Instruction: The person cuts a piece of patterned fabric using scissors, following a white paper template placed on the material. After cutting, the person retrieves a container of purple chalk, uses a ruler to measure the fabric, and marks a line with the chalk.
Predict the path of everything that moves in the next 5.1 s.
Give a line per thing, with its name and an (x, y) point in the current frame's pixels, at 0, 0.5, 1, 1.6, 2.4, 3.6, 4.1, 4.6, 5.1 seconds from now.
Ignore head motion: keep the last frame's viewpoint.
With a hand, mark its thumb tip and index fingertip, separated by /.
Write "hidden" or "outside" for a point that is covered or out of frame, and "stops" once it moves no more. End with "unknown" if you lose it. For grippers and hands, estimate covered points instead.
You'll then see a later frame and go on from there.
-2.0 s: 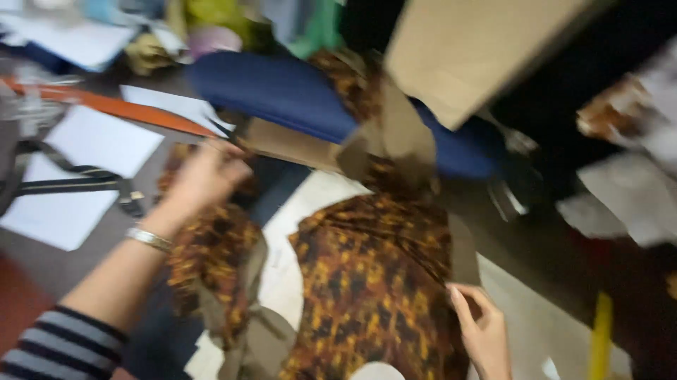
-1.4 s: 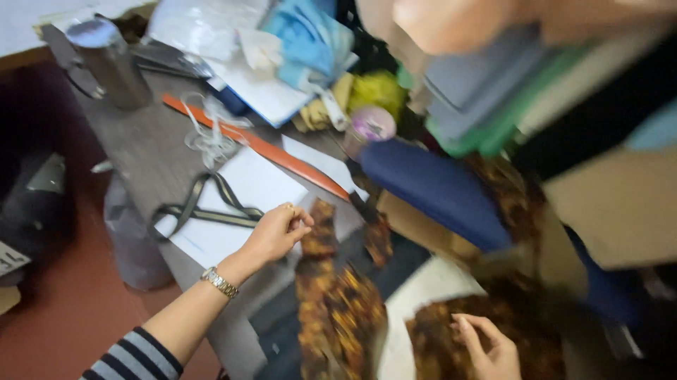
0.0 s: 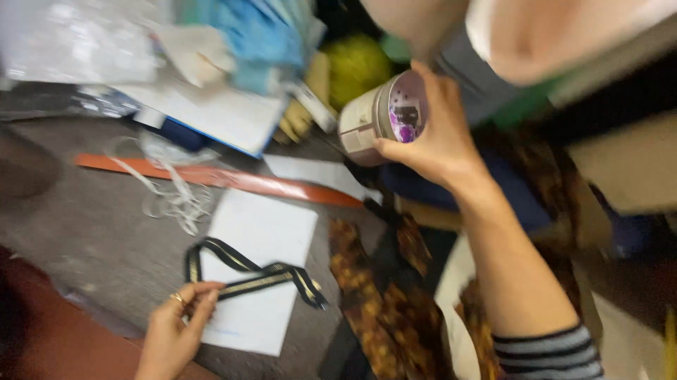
round chalk container: (383, 119) outside outside outside stops
metal razor blade: (405, 114) (405, 114) (405, 114) (405, 114) (405, 114) outside outside stops
purple tailor's chalk: (406, 133) (406, 133) (406, 133) (406, 133) (406, 133) (406, 133) (406, 133) (406, 133) outside
left hand: (214, 298)/(223, 290) (325, 349)/(330, 339) outside outside outside outside outside outside outside
right hand: (382, 146)/(415, 66) outside outside outside outside outside outside outside outside

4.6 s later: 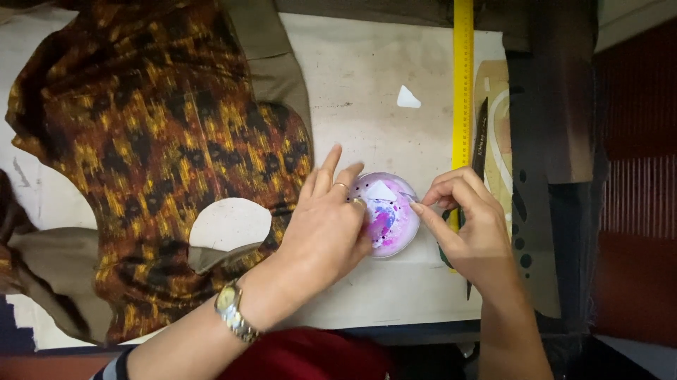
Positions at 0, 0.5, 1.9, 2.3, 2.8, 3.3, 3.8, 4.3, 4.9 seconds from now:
metal razor blade: (408, 197) (407, 201) (397, 212) (407, 199) (391, 222) (377, 236) (385, 230) (380, 232) (377, 240)
purple tailor's chalk: (376, 227) (361, 212) (373, 222) (367, 212) (373, 209) (378, 212) (376, 217) stops
left hand: (363, 240)/(358, 225) (353, 220)/(346, 208) (370, 204)/(378, 212) (367, 211)/(372, 195) (368, 212)/(368, 194) (375, 217)/(376, 206) (372, 222)/(374, 213) (372, 222)/(374, 217) (368, 224)/(371, 217)
right hand: (415, 206)/(424, 207) (414, 211)/(421, 204) (395, 226)/(398, 219) (414, 214)/(406, 193) (401, 226)/(394, 225) (388, 237)/(387, 243) (395, 235)/(395, 238) (390, 238)/(390, 240) (390, 244)/(390, 244)

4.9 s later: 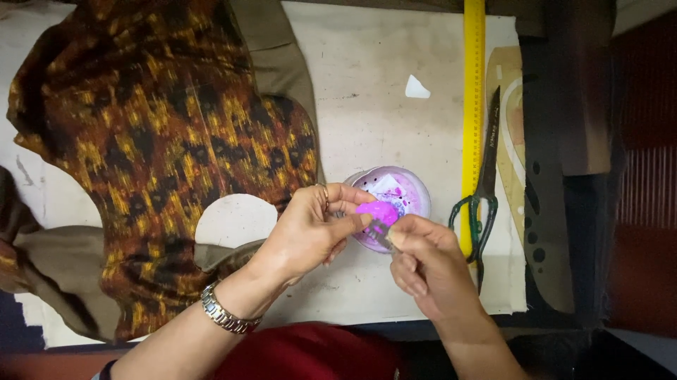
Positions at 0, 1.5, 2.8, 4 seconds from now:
metal razor blade: (380, 233) (403, 212) (413, 198) (397, 193)
purple tailor's chalk: (376, 214) (374, 218) (373, 215) (368, 196)
left hand: (371, 217)/(374, 210) (371, 218)/(375, 210) (363, 220)/(379, 207) (367, 201)/(371, 188)
right hand: (394, 237)/(394, 237) (415, 223)/(414, 229) (428, 205)/(426, 198) (401, 204)/(406, 194)

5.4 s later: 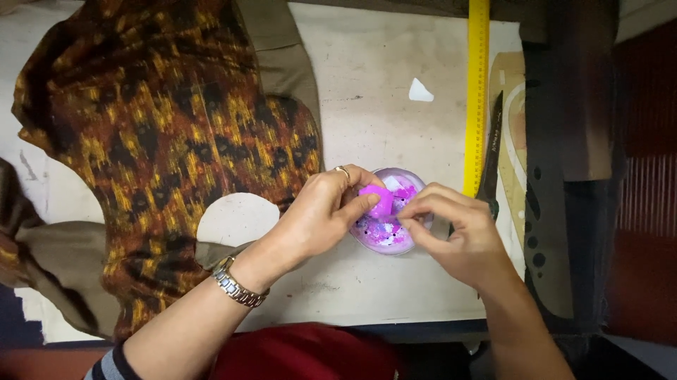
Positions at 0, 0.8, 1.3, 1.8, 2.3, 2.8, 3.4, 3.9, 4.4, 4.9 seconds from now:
metal razor blade: (390, 218) (390, 214) (391, 210) (391, 207) (384, 221) (389, 203) (393, 210) (393, 222) (393, 234) (393, 234)
purple tailor's chalk: (376, 201) (375, 201) (374, 200) (373, 201) (374, 201) (373, 201) (373, 203) (375, 201) (382, 213) (387, 216)
green-handled scissors: (488, 193) (488, 193) (488, 193) (488, 193) (488, 193) (488, 193) (488, 193) (488, 193) (490, 201) (511, 208)
left hand: (374, 202)/(379, 197) (374, 203)/(379, 198) (377, 205)/(380, 200) (376, 202)/(382, 197) (373, 204)/(378, 199) (375, 205)/(380, 199) (376, 207)/(381, 202) (377, 197)/(382, 190) (382, 220)/(393, 216) (383, 218)/(389, 212)
right hand: (402, 221)/(394, 220) (402, 219)/(396, 218) (400, 214)/(399, 211) (401, 213)/(399, 210) (399, 224)/(392, 223) (401, 210)/(399, 209) (401, 216)/(400, 214) (403, 233)/(399, 215) (478, 200)/(499, 198) (511, 206)/(529, 193)

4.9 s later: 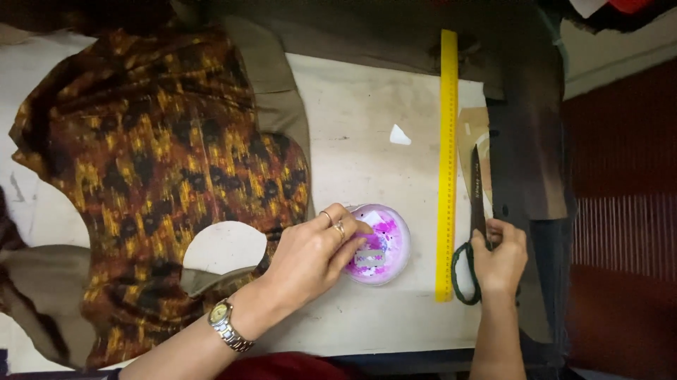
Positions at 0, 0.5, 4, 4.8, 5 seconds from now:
purple tailor's chalk: (365, 240) (385, 243) (331, 215) (289, 118) (274, 95)
yellow ruler: (447, 166) (447, 166) (239, 124) (37, 264) (158, 302)
left hand: (362, 242)/(367, 236) (382, 251)/(374, 245) outside (74, 261)/(76, 252) (193, 277)/(160, 259)
right hand: (477, 235)/(492, 224) (383, 259)/(389, 243) (330, 216)/(333, 217) (288, 122)/(293, 120) (273, 100)/(277, 95)

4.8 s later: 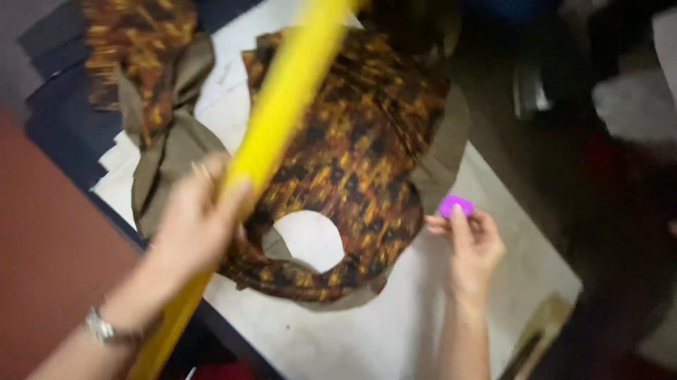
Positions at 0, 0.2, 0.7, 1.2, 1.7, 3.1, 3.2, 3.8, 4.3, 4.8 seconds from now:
purple tailor's chalk: (456, 207) (455, 179) (411, 120) (379, 184) (378, 236) (412, 121) (413, 120) (398, 126) (393, 131) (392, 130)
yellow ruler: (245, 179) (268, 265) (277, 266) (266, 255) (260, 206) (289, 261) (289, 259) (289, 261) (297, 252) (291, 244)
left hand: (248, 186)/(249, 177) (288, 257)/(275, 220) (294, 263)/(276, 226) (287, 247)/(268, 210) (282, 208)/(277, 181) (302, 261)/(289, 223) (302, 260)/(289, 223) (302, 260)/(287, 226) (310, 259)/(293, 224) (317, 244)/(313, 220)
right hand: (454, 209)/(455, 210) (453, 183)/(456, 180) (411, 124)/(413, 120) (380, 182)/(372, 185) (378, 233)/(372, 237) (412, 122)/(412, 119) (413, 122)/(413, 119) (398, 127)/(400, 133) (394, 131)/(400, 139) (394, 131)/(399, 137)

